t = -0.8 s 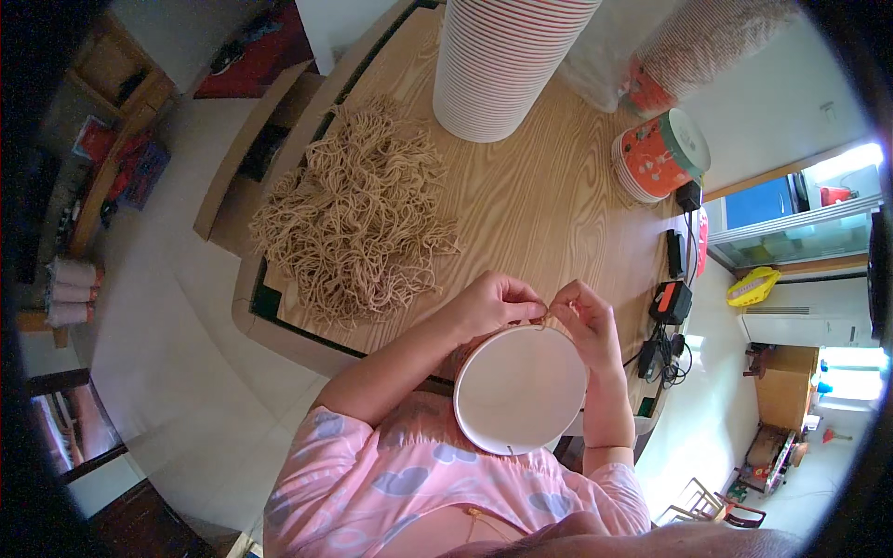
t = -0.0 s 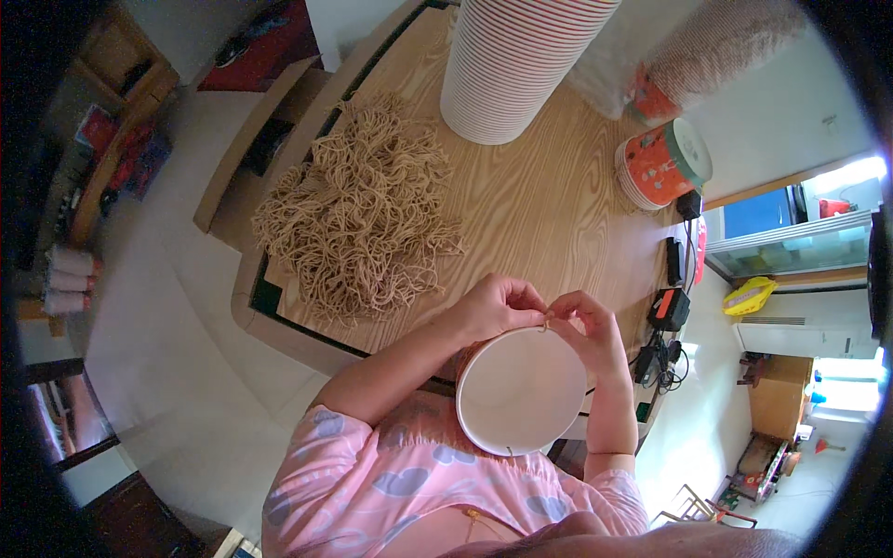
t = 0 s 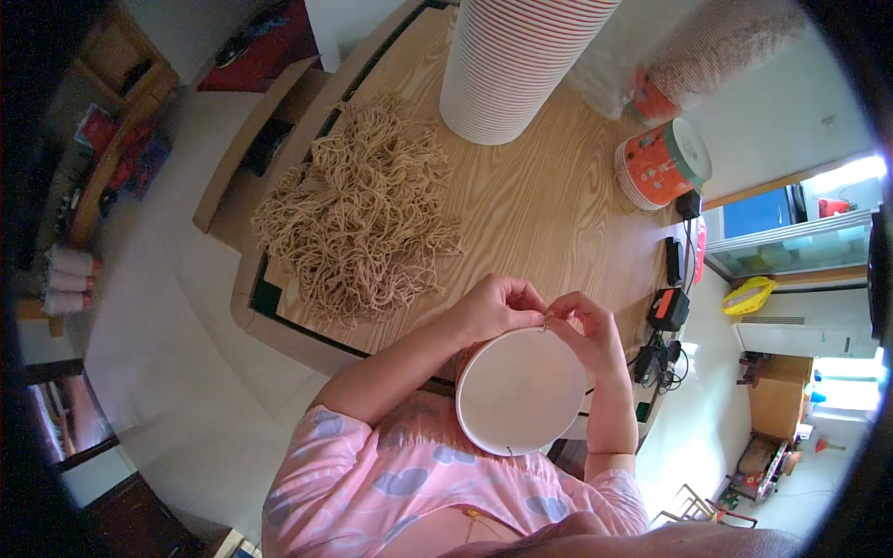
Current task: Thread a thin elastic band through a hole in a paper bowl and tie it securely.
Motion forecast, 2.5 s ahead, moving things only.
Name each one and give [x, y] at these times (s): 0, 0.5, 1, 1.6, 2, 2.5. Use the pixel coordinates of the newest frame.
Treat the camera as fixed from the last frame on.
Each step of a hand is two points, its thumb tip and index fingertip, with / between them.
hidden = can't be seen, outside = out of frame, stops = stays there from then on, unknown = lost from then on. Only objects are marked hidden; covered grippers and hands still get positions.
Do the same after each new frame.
left hand: [543, 320]/[543, 315] [546, 311]/[544, 304] [540, 308]/[542, 304] [537, 305]/[535, 301] [533, 294]/[532, 296] [535, 310]/[538, 301]

